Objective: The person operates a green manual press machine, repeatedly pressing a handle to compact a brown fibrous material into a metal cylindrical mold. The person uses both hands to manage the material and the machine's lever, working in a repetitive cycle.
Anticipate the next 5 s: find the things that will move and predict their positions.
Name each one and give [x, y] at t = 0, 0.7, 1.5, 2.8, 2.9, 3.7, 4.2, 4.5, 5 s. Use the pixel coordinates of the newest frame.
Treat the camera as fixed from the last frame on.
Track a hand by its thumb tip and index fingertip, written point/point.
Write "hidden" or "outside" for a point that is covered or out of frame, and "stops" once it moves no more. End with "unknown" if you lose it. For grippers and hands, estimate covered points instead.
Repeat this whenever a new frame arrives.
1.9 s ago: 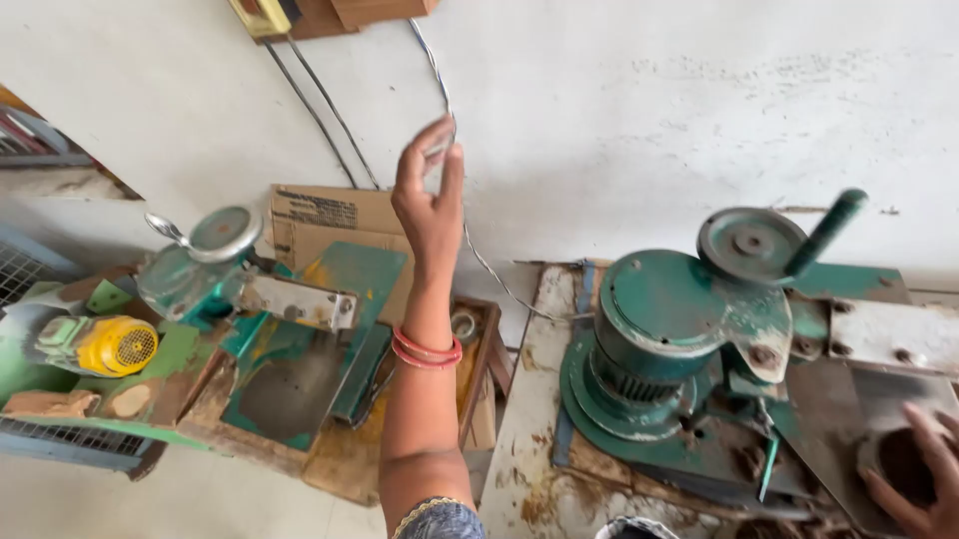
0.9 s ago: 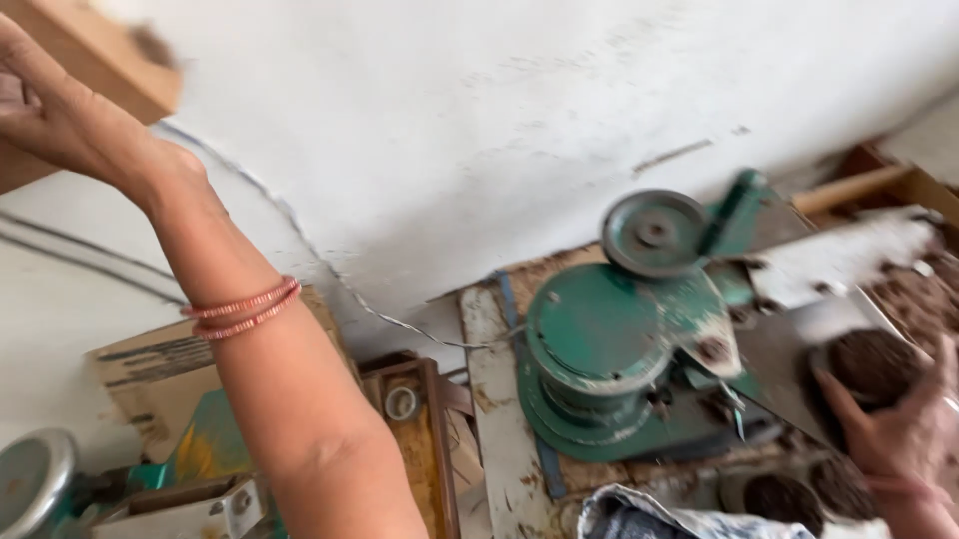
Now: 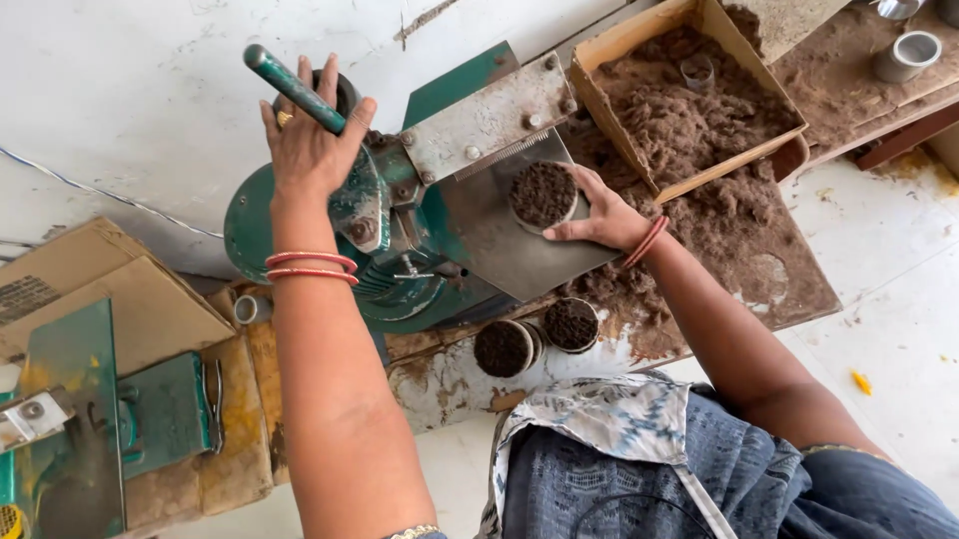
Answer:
metal cylindrical mold with brown fiber: [542, 196] [519, 177] [509, 170] [516, 184] [514, 184] [529, 187] [522, 196] [517, 183] [522, 175]
left hand: [372, 102]/[328, 51] [366, 103]/[325, 56] [357, 109]/[316, 61] [316, 77]/[298, 77] stops
right hand: [552, 238]/[558, 162] [529, 214]/[543, 141] [514, 192]/[530, 143] [525, 213]/[546, 147] [521, 215]/[531, 146] [523, 216]/[518, 156] [531, 232]/[545, 158] [520, 213]/[530, 146] [517, 194]/[513, 158]

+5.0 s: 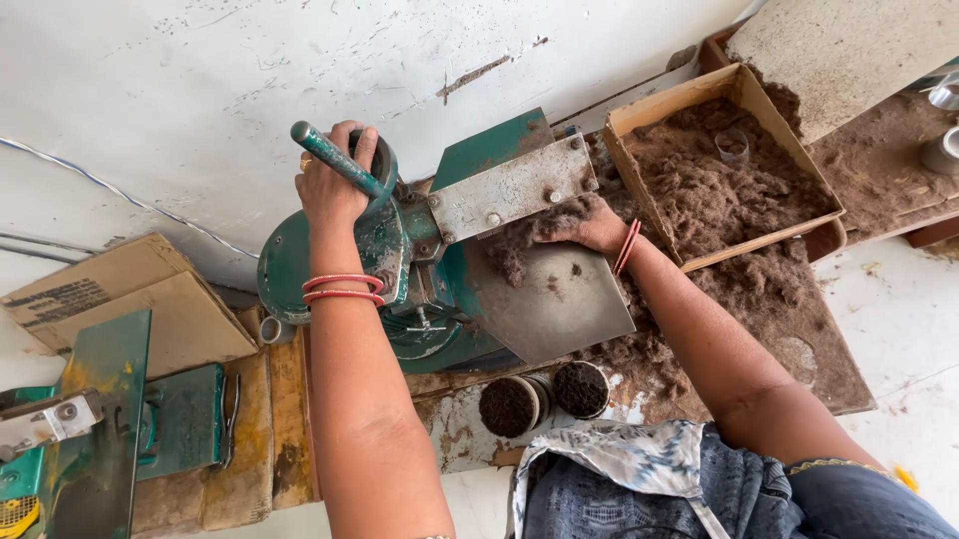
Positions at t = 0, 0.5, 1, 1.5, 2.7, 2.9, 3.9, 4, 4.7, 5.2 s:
metal cylindrical mold with brown fiber: [551, 222] [555, 247] [549, 231] [550, 222] [548, 225] [548, 223] [547, 235] [543, 230] [553, 253] [543, 232]
right hand: [545, 240]/[545, 206] [562, 288]/[568, 215] [551, 257]/[566, 198] [549, 241]/[537, 202] [580, 200]/[553, 197] [552, 232]/[549, 193] [546, 259]/[555, 207] [545, 252]/[555, 203] [570, 291]/[569, 215] [543, 257]/[547, 213]

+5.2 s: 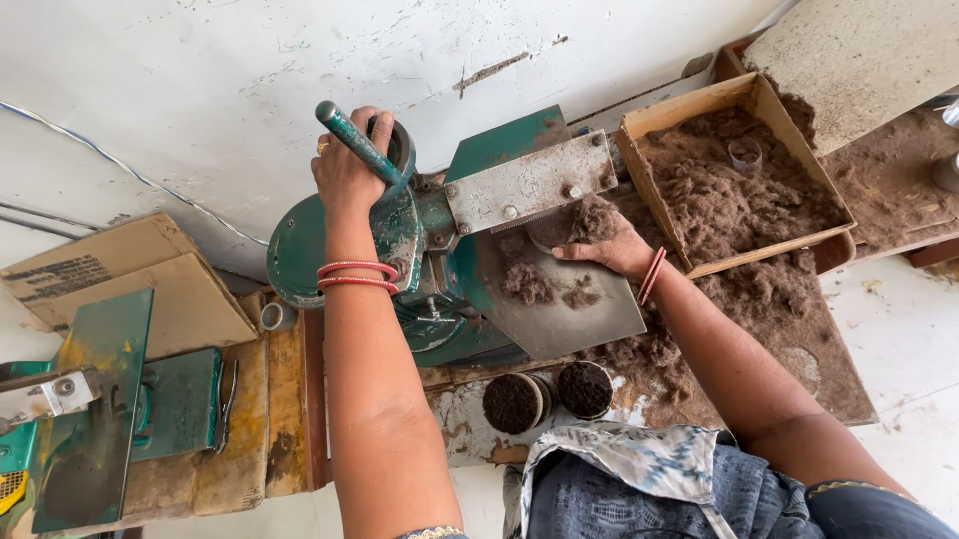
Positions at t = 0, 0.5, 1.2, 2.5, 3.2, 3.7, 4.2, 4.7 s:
metal cylindrical mold with brown fiber: [557, 228] [561, 225] [575, 254] [571, 237] [567, 229] [565, 214] [576, 246] [564, 228]
right hand: [557, 254]/[562, 209] [565, 248]/[569, 203] [569, 296]/[583, 223] [575, 271]/[583, 208] [568, 257]/[598, 198] [558, 226]/[562, 186] [581, 293]/[591, 210] [565, 254]/[595, 196]

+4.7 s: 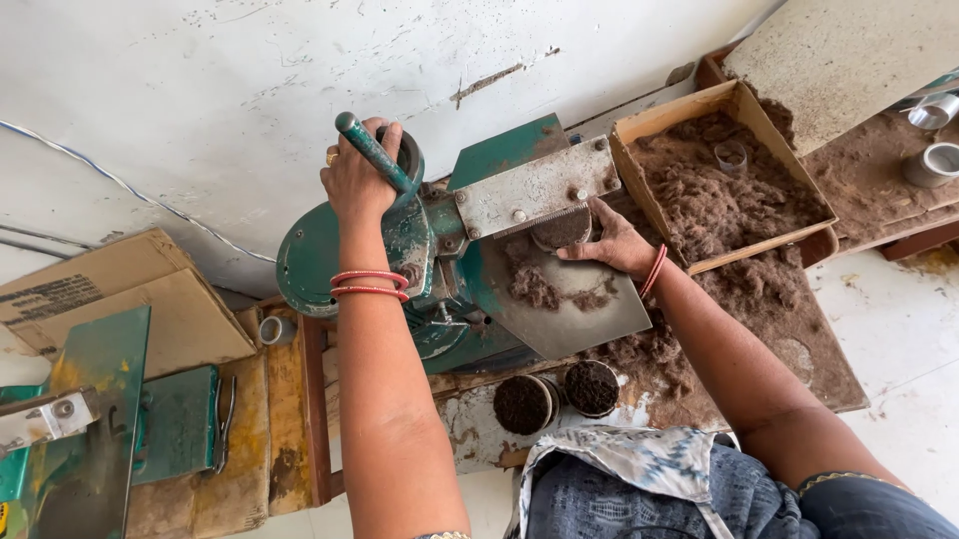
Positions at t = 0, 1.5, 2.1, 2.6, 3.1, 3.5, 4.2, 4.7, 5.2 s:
metal cylindrical mold with brown fiber: [560, 229] [559, 222] [577, 246] [567, 234] [561, 218] [571, 237] [562, 229] [563, 216] [573, 242]
right hand: [564, 253]/[589, 197] [560, 245]/[572, 195] [591, 283]/[590, 217] [569, 268]/[581, 205] [557, 228]/[558, 190] [579, 273]/[584, 205] [565, 254]/[575, 200] [570, 233]/[575, 183] [577, 276]/[581, 214]

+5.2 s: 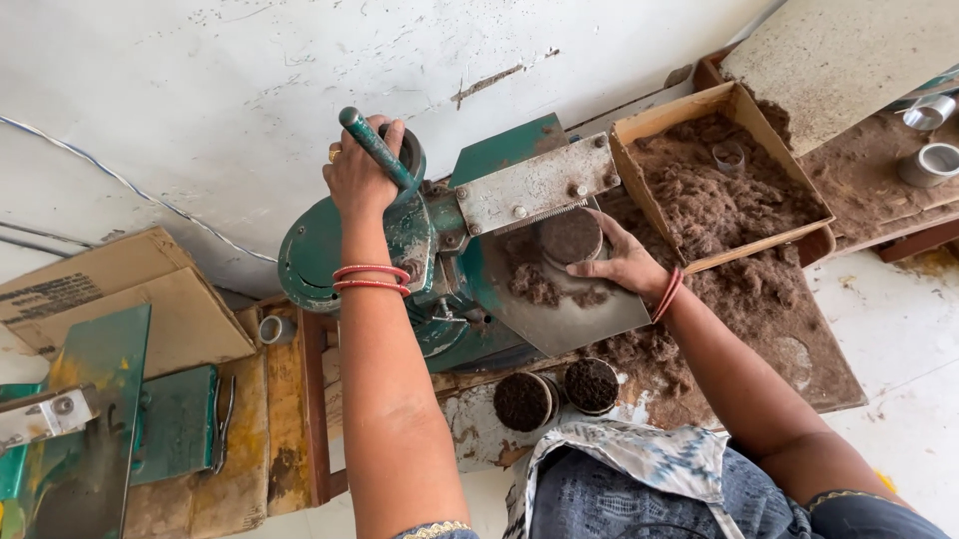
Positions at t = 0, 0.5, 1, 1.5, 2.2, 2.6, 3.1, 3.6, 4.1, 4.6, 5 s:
metal cylindrical mold with brown fiber: [569, 240] [561, 216] [576, 251] [562, 229] [567, 233] [567, 239] [561, 219] [574, 249] [560, 222] [565, 229] [568, 238]
right hand: [573, 273]/[577, 211] [559, 231]/[557, 196] [588, 287]/[580, 225] [567, 255]/[588, 197] [574, 262]/[579, 202] [569, 272]/[574, 212] [556, 226]/[555, 190] [596, 279]/[589, 213] [562, 245]/[565, 197] [571, 257]/[583, 200] [572, 273]/[576, 211]

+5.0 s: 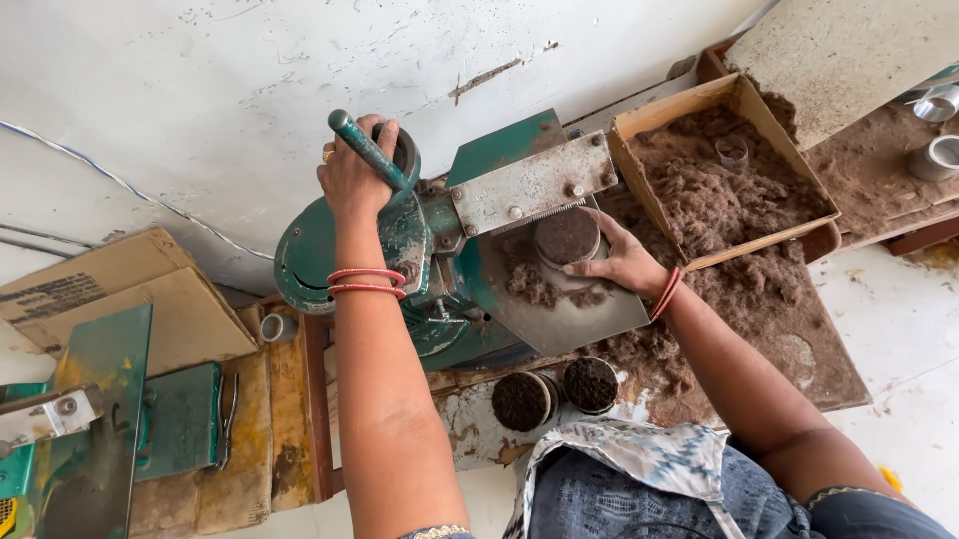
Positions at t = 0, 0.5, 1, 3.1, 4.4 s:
metal cylindrical mold with brown fiber: [566, 238] [560, 212] [579, 250] [488, 422] [488, 422]
left hand: [395, 125]/[380, 126] [394, 123]/[378, 121] [394, 122]/[378, 119] [433, 117]/[418, 114] [407, 110]/[388, 109]
right hand: [570, 274]/[574, 210] [553, 223]/[553, 205] [598, 284]/[588, 221] [611, 410]/[628, 365] [587, 269]/[595, 200]

